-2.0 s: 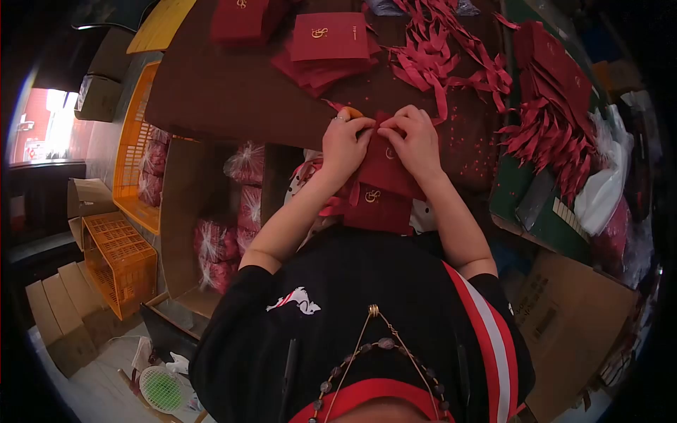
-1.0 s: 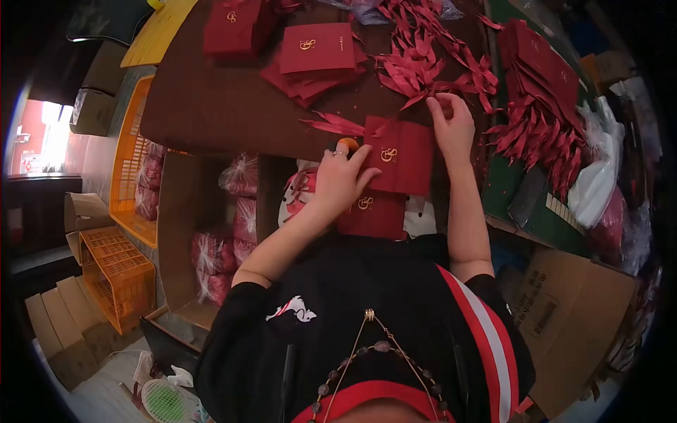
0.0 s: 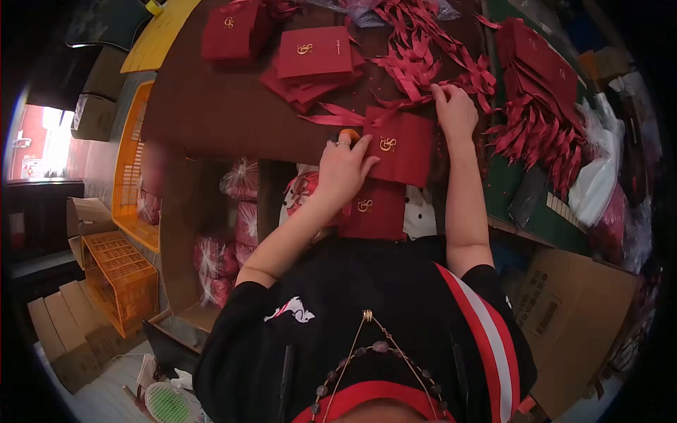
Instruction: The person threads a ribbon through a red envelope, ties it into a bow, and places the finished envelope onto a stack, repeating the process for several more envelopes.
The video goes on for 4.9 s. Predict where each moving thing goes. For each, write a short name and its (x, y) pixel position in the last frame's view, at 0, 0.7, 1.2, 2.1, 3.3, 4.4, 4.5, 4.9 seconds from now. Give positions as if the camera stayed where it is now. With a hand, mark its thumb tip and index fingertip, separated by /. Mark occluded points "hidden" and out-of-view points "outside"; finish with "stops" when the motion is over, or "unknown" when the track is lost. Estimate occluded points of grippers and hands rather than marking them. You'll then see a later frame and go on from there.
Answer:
red envelope with gold logo: (398, 146) (393, 137) (396, 136) (390, 137) (385, 139) (381, 213) stops
red envelope with gold logo: (315, 52) (315, 52) (315, 52) (315, 52) (315, 52) (314, 54) (317, 55) (370, 146)
red satin ribbon: (370, 118) (360, 112) (358, 111) (354, 114) (351, 136) (328, 200) (328, 200) hidden
thin metal threading needle: hidden (380, 137) hidden hidden (296, 158) (369, 108) (378, 112) (390, 127)
left hand: (375, 159)/(368, 136) (369, 151)/(353, 129) (368, 164)/(352, 143) (361, 165)/(359, 147) (290, 160)/(289, 156) (343, 90)/(327, 53) (356, 100)/(337, 61) (362, 195)/(361, 175)
right hand: (431, 86)/(443, 87) (387, 145)/(385, 138) (375, 150)/(377, 144) (371, 150)/(371, 144) (370, 159)/(380, 138) (378, 109)/(380, 107) (387, 117)/(387, 110) (396, 130)/(398, 126)

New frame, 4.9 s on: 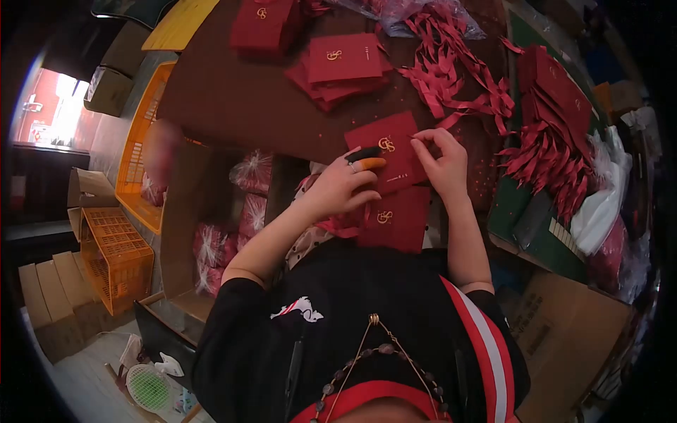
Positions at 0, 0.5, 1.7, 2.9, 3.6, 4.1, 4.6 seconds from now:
red envelope with gold logo: (388, 153) (382, 155) (387, 159) (370, 153) (352, 133) (387, 134) (398, 132)
red satin ribbon: (457, 114) (449, 120) (459, 145) (461, 151) (432, 156) (451, 144) (459, 153)
thin metal threading needle: (411, 137) hidden (386, 141) (415, 169) (403, 180) (417, 156) (413, 147)
left hand: (376, 201)/(377, 181) (365, 172)/(341, 143) (360, 159)/(360, 142) (338, 162)/(335, 148) (336, 161)/(333, 143) (362, 176)/(354, 161) (365, 147)/(350, 119)
right hand: (416, 142)/(419, 138) (406, 146)/(410, 145) (394, 144)/(397, 141) (419, 170)/(424, 169) (408, 182)/(410, 176) (416, 162)/(419, 157) (426, 156)/(429, 151)

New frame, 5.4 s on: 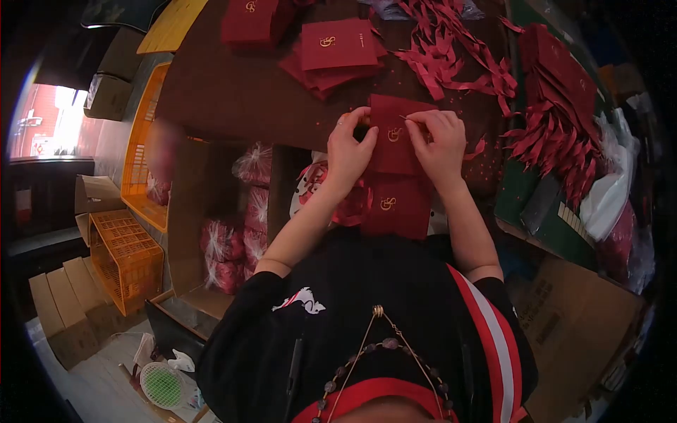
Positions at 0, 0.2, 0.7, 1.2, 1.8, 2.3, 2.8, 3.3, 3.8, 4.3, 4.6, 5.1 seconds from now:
red envelope with gold logo: (403, 135) (398, 136) (397, 138) (400, 140) (407, 141) (408, 140) (404, 126) (398, 122) stops
red satin ribbon: (475, 150) (469, 152) (467, 151) (465, 151) (452, 144) (454, 124) (429, 114) (403, 107) (370, 100) (369, 101) (368, 102) (378, 106)
thin metal threading needle: (404, 117) (385, 113) (382, 119) (380, 118) hidden hidden hidden hidden hidden hidden hidden hidden
left hand: (374, 128)/(369, 111) (372, 130)/(366, 113) (379, 133)/(370, 114) (378, 133)/(375, 113) (371, 118)/(369, 114) (390, 152)/(387, 129) (386, 148)/(380, 123) (380, 142)/(354, 123) (374, 142)/(354, 134) (370, 145)/(363, 129) (371, 147)/(367, 130) (367, 136)/(367, 130)
right hand: (411, 122)/(414, 121) (392, 118)/(396, 115) (388, 121)/(391, 119) (385, 123)/(390, 120) (392, 125)/(398, 118) (396, 121)/(404, 108) (479, 133)/(483, 127) (471, 114)/(470, 101) (383, 135)/(380, 127) (378, 136)/(377, 131) (378, 135)/(378, 130) (384, 139)/(394, 118)

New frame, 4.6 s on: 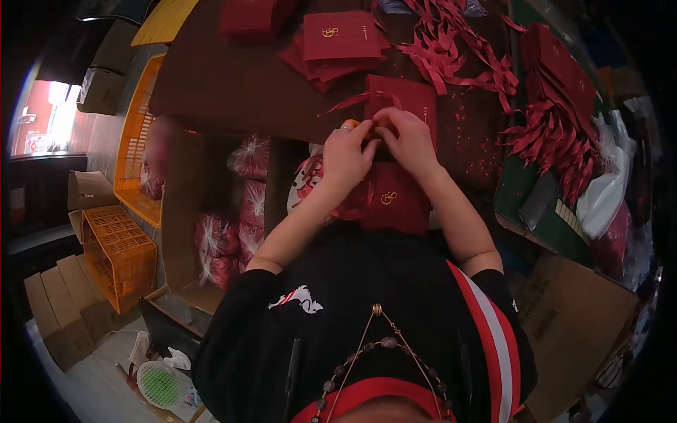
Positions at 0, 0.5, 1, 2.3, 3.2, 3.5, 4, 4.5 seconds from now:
red envelope with gold logo: (402, 116) (404, 115) (410, 114) (399, 201) stops
red envelope with gold logo: (341, 35) (341, 35) (341, 35) (379, 132) (391, 134) (391, 136) (390, 138) (396, 139)
red satin ribbon: (370, 95) (381, 99) (369, 107) (347, 197) hidden hidden hidden hidden
red satin ribbon: hidden hidden hidden (462, 109) (436, 85) (439, 116) (438, 117) (433, 116)
left hand: (373, 141)/(369, 123) (369, 129)/(368, 123) (348, 108)/(336, 92) (359, 95)/(351, 77) (372, 131)/(352, 109) (374, 132)/(358, 110) (376, 136)/(364, 108) (381, 140)/(378, 113)
right hand: (380, 129)/(381, 123) (387, 132)/(397, 111) (394, 133)/(408, 105) (478, 132)/(475, 125) (446, 102)/(449, 99) (382, 116)/(387, 114) (381, 119)/(385, 116) (386, 121)/(392, 116)

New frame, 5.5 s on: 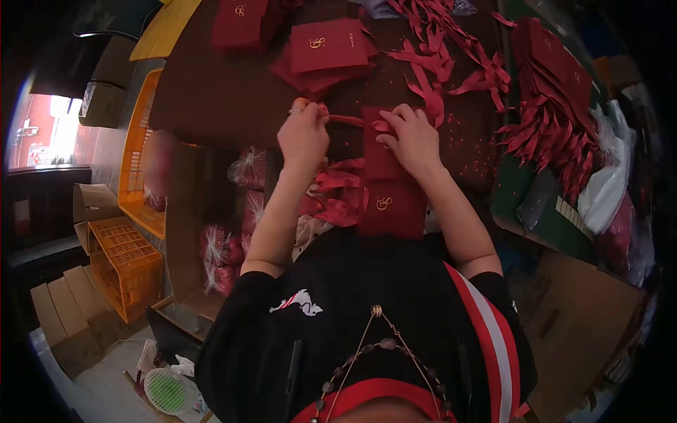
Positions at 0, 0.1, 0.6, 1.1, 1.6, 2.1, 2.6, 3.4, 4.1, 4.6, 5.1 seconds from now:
red envelope with gold logo: (394, 144) (393, 144) (400, 142) (401, 134) (402, 126) (402, 127) (400, 130) (405, 133) (413, 133) (409, 137) (388, 205)
red satin ribbon: (351, 121) (347, 120) (383, 124) (397, 102) (372, 105) (370, 107) (370, 108) (376, 109) (369, 98) (360, 105) (329, 181)
left hand: (325, 116)/(320, 116) (305, 117)/(302, 116) (380, 160)/(369, 129) (378, 146)/(371, 117) (373, 138)/(359, 125) (363, 151)/(358, 132) (367, 153)/(365, 137) (363, 144)/(366, 137) (378, 165)/(388, 135) (383, 191)/(392, 169) (352, 240)/(362, 225)
right hand: (380, 139)/(384, 113) (380, 141)/(384, 114) (437, 111)/(450, 117) (464, 85)/(460, 77) (385, 139)/(387, 134) (380, 146)/(382, 140) (376, 149)/(379, 145) (388, 150)/(398, 134) (417, 101)/(420, 89) (411, 98)/(414, 96) (452, 99)/(452, 93)

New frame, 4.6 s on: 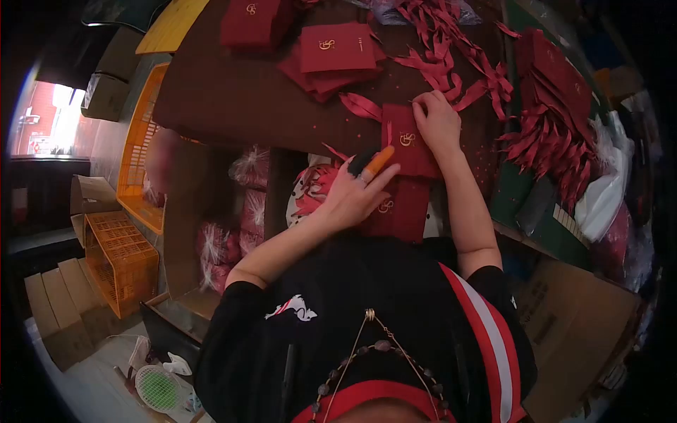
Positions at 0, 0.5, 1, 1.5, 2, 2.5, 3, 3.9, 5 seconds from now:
red envelope with gold logo: (413, 142) (389, 208) stops
red envelope with gold logo: (337, 48) (337, 48) (338, 47) (389, 140) (379, 138) (384, 128) (388, 141) (392, 149) (392, 150)
red satin ribbon: (366, 108) (333, 182) (327, 193) hidden hidden hidden hidden hidden hidden
red satin ribbon: hidden (437, 100) (430, 90) (431, 85) (431, 90) (431, 91) (430, 90) (432, 100) (434, 104)
thin metal threading needle: hidden hidden hidden (420, 116) (413, 119) (407, 122) (399, 126) (387, 141) hidden
left hand: (386, 194)/(396, 171) (353, 242)/(363, 226) (342, 77)/(340, 50) (356, 166)/(372, 158) (349, 153)/(340, 145) (358, 135)/(344, 113) (358, 146)/(346, 123) (366, 130)/(344, 119) (376, 145)/(366, 122)
right hand: (416, 103)/(418, 102) (456, 105)/(456, 100) (439, 117)/(439, 113) (425, 120)/(425, 118) (411, 125)/(413, 125) (409, 129)/(411, 125) (405, 132)/(409, 127) (395, 144)/(397, 140) (383, 128)/(388, 126)

